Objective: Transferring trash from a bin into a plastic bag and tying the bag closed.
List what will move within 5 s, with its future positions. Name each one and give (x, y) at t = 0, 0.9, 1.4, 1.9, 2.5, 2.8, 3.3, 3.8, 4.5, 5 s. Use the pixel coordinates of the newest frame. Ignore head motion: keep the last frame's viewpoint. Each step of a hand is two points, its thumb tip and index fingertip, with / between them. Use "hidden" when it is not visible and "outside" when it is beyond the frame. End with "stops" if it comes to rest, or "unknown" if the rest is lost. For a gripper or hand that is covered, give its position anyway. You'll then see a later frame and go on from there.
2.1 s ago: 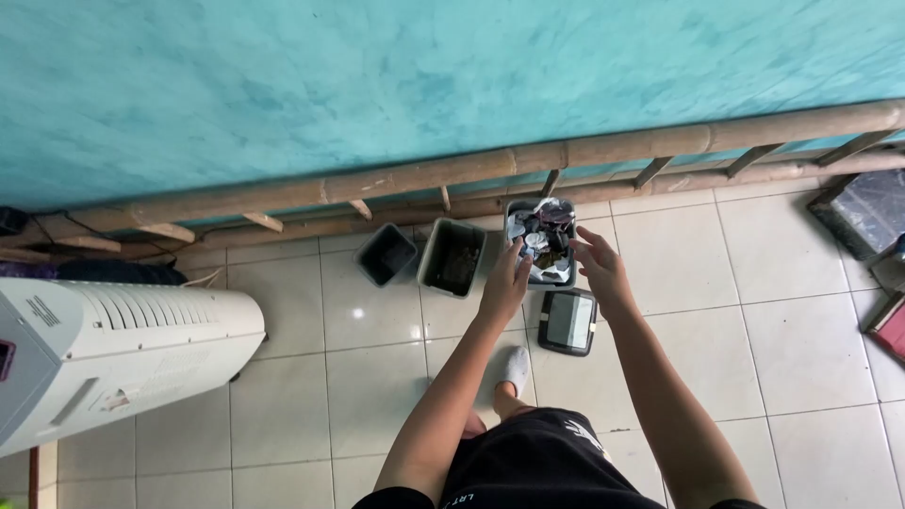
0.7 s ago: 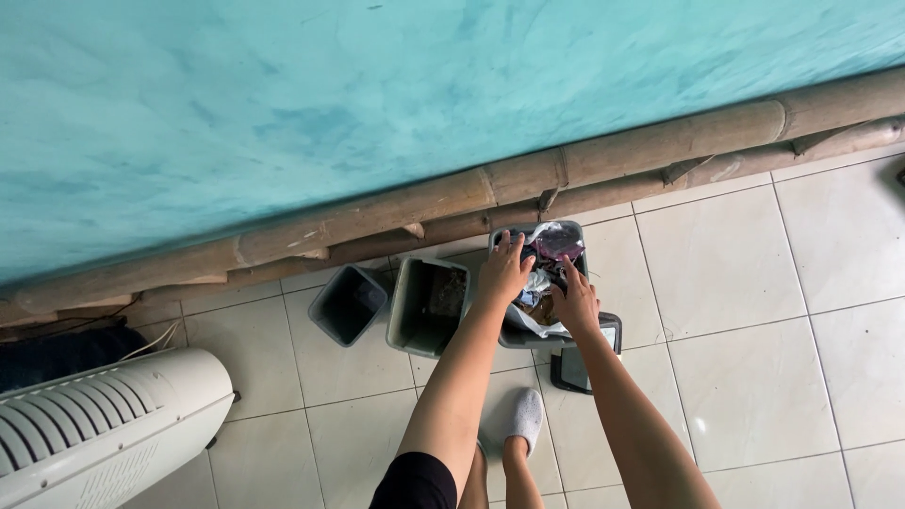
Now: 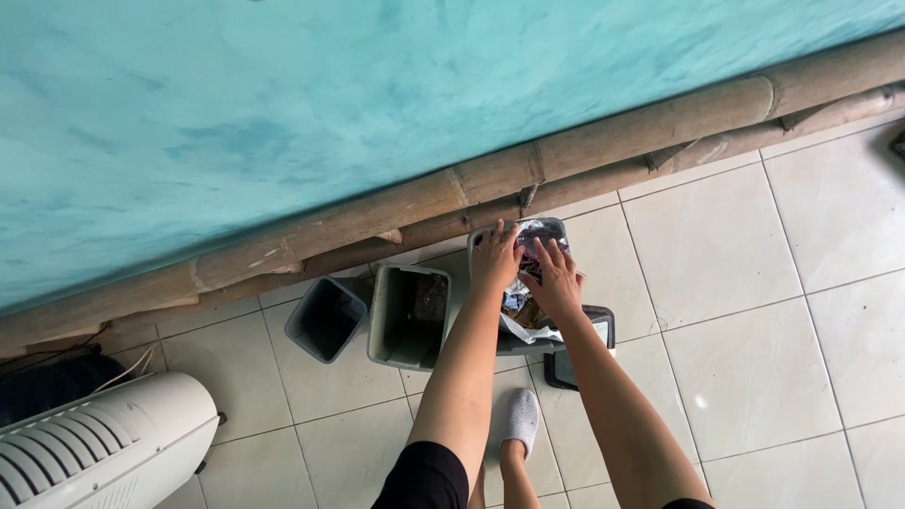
large gray rectangular trash bin: (520, 287) (520, 287) (526, 288) (519, 293) (524, 304) (526, 307) (524, 309) (525, 306) (522, 298) (518, 299)
white plastic bag full of trash: (527, 280) (525, 280) (530, 286) (520, 284) (505, 297) (525, 304) (521, 299) (522, 297) (511, 290) (510, 289)
left hand: (523, 246)/(515, 225) (530, 248)/(521, 241) (521, 253)/(519, 251) (484, 267)/(483, 266) (465, 273)/(456, 261) (477, 293)/(484, 284) (465, 285)/(459, 272) (473, 277)/(469, 277) (470, 278)/(465, 275) (473, 310)/(476, 292)
right hand: (521, 278)/(536, 238) (529, 291)/(532, 264) (544, 355)/(546, 350) (570, 306)/(564, 300) (535, 292)/(541, 278) (500, 293)/(485, 266) (484, 304)/(473, 291) (487, 306)/(479, 291) (533, 295)/(540, 280) (474, 289)/(488, 291)

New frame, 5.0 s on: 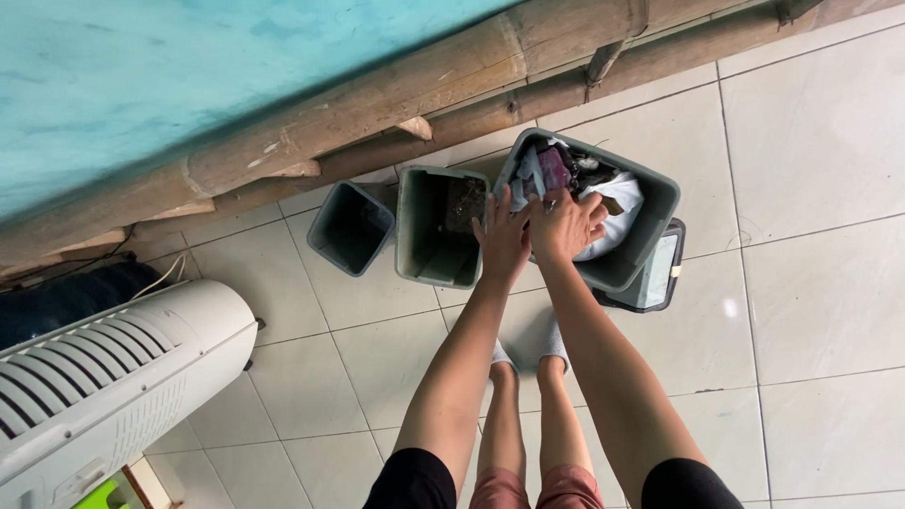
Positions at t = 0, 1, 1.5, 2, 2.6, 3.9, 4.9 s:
white plastic bag full of trash: (577, 199) (574, 197) (574, 196) (576, 194) (576, 197) (623, 264) outside
left hand: (529, 226)/(533, 204) (528, 244)/(505, 205) (529, 246)/(513, 201) (538, 257)/(517, 200) (556, 265)/(518, 202) (555, 274)/(543, 215) unknown
right hand: (531, 200)/(549, 202) (550, 200)/(558, 198) (553, 194)/(566, 198) (540, 182)/(548, 190) (558, 199)/(570, 192) (604, 279)/(652, 250) unknown

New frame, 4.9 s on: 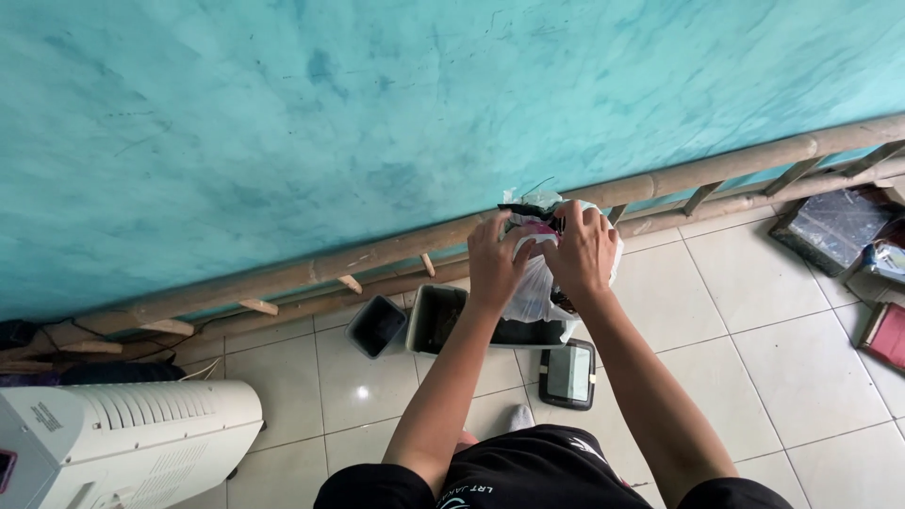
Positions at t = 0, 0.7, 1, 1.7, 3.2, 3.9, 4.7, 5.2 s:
white plastic bag full of trash: (552, 266) (595, 275) (591, 287) (555, 315) outside outside outside outside
left hand: (532, 237)/(527, 231) (585, 258)/(579, 266) (577, 269)/(568, 274) (530, 276)/(520, 281) outside/(903, 374) outside outside outside
right hand: (552, 245)/(561, 217) (583, 248)/(596, 243) (612, 255)/(609, 235) (605, 290)/(600, 269) outside outside outside outside

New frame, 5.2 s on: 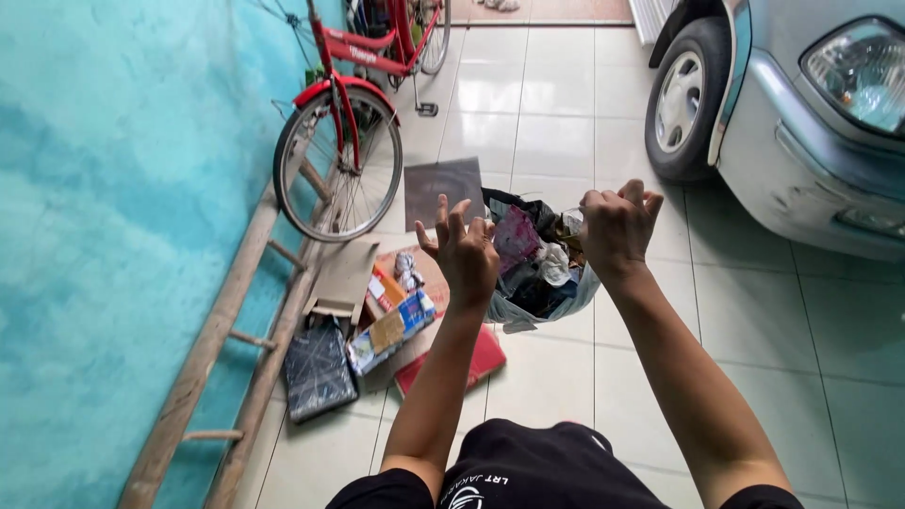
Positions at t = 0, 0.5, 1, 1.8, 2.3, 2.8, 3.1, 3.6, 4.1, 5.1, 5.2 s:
white plastic bag full of trash: (537, 262) (576, 110) outside outside outside outside outside outside outside outside outside
left hand: (491, 221)/(487, 225) (533, 80)/(529, 81) outside outside outside outside outside outside outside outside outside
right hand: (588, 211)/(591, 207) (607, 63)/(608, 63) outside outside outside outside outside outside outside outside outside

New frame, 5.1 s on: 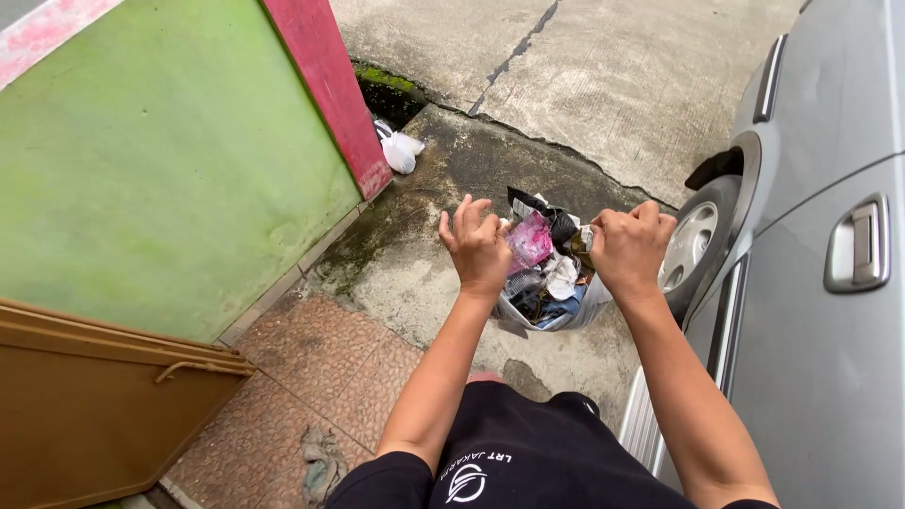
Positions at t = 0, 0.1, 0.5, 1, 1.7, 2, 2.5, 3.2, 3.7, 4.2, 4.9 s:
white plastic bag full of trash: (547, 264) (551, 243) (563, 157) (562, 75) (502, 41) (465, 33) (439, 32) (457, 31) (443, 64) (425, 124) (414, 152)
left hand: (508, 226)/(500, 231) (510, 207)/(503, 212) (539, 124)/(531, 128) (526, 62)/(524, 62) (480, 40)/(479, 40) (451, 37)/(450, 38) (432, 45)/(436, 45) (469, 43)/(467, 38) (451, 73)/(453, 71) (435, 136)/(438, 134) (415, 159)/(417, 159)
right hand: (597, 231)/(601, 229) (596, 205)/(600, 203) (602, 125)/(604, 122) (591, 54)/(593, 50) (509, 19)/(510, 17) (468, 11)/(468, 8) (429, 14)/(429, 13) (423, 18)/(423, 24) (416, 63)/(416, 64) (402, 114)/(402, 115) (389, 142)/(388, 142)

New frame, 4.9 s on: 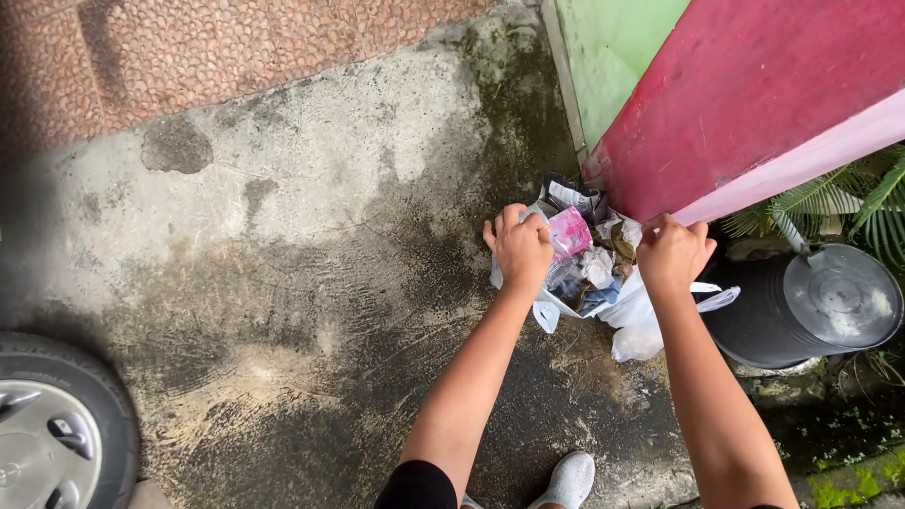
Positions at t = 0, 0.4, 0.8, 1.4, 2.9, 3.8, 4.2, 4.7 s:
white plastic bag full of trash: (574, 256) (575, 271) (572, 274) (583, 285) (576, 314) (579, 315) (573, 289) (571, 279)
left hand: (546, 231)/(540, 233) (547, 235)/(543, 238) (545, 239)/(537, 246) (552, 275)/(539, 267) (573, 311)/(568, 306) (540, 281)/(541, 286) (514, 258)/(514, 262) (537, 281)/(542, 258)
right hand: (648, 234)/(649, 231) (589, 224)/(612, 190) (559, 266)/(564, 235) (563, 275)/(560, 250) (581, 300)/(580, 283) (618, 322)/(626, 323) (646, 244)/(649, 250) (630, 217)/(629, 222)

